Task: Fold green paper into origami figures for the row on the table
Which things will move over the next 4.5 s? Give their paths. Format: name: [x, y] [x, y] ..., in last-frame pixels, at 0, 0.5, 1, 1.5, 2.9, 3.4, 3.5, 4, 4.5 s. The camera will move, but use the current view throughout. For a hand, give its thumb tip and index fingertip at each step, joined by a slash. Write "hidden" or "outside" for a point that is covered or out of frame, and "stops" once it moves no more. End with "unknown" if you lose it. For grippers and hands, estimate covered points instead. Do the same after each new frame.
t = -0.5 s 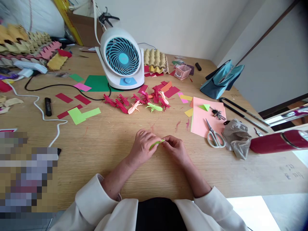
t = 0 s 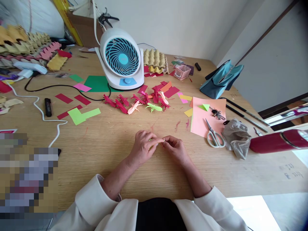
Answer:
folded light green origami paper: [157, 143] [155, 144] [155, 144] [155, 147] [157, 147] [159, 147] [159, 147] stops
left hand: [156, 142]/[164, 140] [158, 143]/[161, 143] [157, 143]/[159, 142] [158, 146]/[158, 149] [159, 141]/[158, 141] [158, 141]/[160, 140] [158, 141]/[159, 141] [158, 144]/[159, 146] [158, 145]/[161, 147]
right hand: [162, 141]/[162, 144] [162, 142]/[161, 143] [164, 141]/[163, 144] [161, 144]/[163, 147] [161, 146]/[160, 142] stops

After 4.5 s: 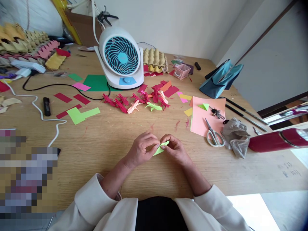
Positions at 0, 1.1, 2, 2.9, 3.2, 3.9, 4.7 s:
folded light green origami paper: [161, 148] [159, 144] [160, 140] [159, 141] [161, 141] stops
left hand: [158, 144]/[161, 147] [159, 143]/[160, 144] [159, 141]/[158, 141] [160, 142]/[160, 142] [157, 139]/[158, 141] [159, 142]/[160, 143] [156, 142]/[158, 144]

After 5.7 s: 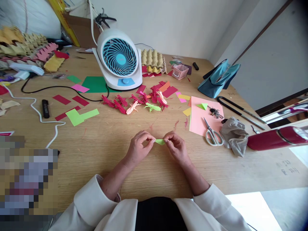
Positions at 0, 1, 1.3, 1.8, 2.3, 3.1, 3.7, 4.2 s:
left hand: [154, 139]/[153, 143] [156, 141]/[156, 143] [153, 139]/[152, 141] [155, 141]/[156, 139] [153, 140]/[157, 139] [161, 147]/[158, 134] [159, 143]/[159, 137] [156, 144]/[159, 142]
right hand: [165, 140]/[165, 142] [165, 139]/[165, 142] [168, 137]/[165, 133] [165, 139]/[166, 132] [161, 143]/[162, 136] [164, 140]/[163, 138] [162, 139]/[163, 142] [161, 140]/[162, 141]

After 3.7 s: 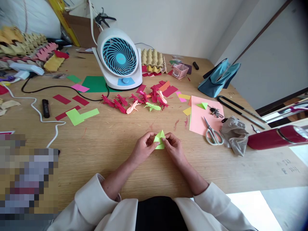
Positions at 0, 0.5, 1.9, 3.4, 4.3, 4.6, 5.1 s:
folded light green origami paper: [160, 140] [158, 140] [159, 143] [155, 147] [159, 145] stops
left hand: [160, 143]/[159, 137] [156, 143]/[160, 141] [156, 148]/[161, 141] [160, 140]/[164, 141] [160, 141]/[160, 148] [161, 143]/[164, 147] [163, 146]/[166, 145]
right hand: [162, 138]/[163, 141] [161, 139]/[162, 140] [164, 138]/[165, 138] [158, 143]/[160, 146] [163, 141]/[163, 143] stops

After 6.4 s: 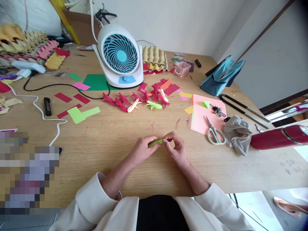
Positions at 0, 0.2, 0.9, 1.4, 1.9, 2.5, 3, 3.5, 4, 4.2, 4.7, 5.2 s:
folded light green origami paper: [156, 142] [157, 142] [157, 142] [155, 149] [155, 149] [154, 150] [154, 149] [154, 143] [157, 142] [158, 144] [158, 141] [157, 145]
left hand: [161, 145]/[164, 142] [162, 145]/[163, 143] [162, 145]/[164, 140] [161, 144]/[163, 143] [160, 143]/[162, 144] [159, 142]/[160, 144] [158, 141]/[160, 144] [157, 142]/[160, 143] [158, 139]/[156, 140] [161, 140]/[158, 139] [159, 139]/[157, 140] [158, 140]/[157, 142]
right hand: [164, 139]/[164, 142] [166, 138]/[166, 141] [166, 139]/[166, 141] [164, 141]/[164, 145] [162, 143]/[162, 144] [163, 141]/[163, 142] [163, 140]/[164, 142] [164, 141]/[165, 144] [164, 143]/[163, 144] [164, 142]/[164, 144] [161, 147]/[160, 146] [159, 145]/[160, 140]

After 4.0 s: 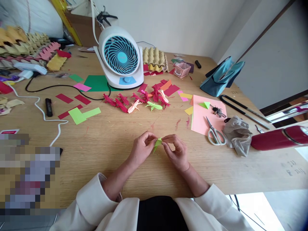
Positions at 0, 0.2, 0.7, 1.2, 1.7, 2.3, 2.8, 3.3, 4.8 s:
folded light green origami paper: [157, 143] [158, 144] [158, 142] [157, 146] [160, 145] [163, 145] [163, 145] [162, 144] [158, 140]
left hand: [158, 140]/[156, 140] [161, 141]/[158, 140] [160, 140]/[157, 140] [158, 141]/[157, 143] [157, 138]/[158, 143] [161, 144]/[161, 145] [161, 145]/[159, 147] [161, 145]/[158, 146] [160, 141]/[155, 143]
right hand: [164, 143]/[163, 145] [164, 143]/[164, 144] [161, 147]/[160, 146] [159, 146]/[161, 141] [163, 142]/[164, 143] [164, 142]/[165, 141] [162, 141]/[163, 142] [163, 141]/[163, 133] [156, 147]/[159, 152]

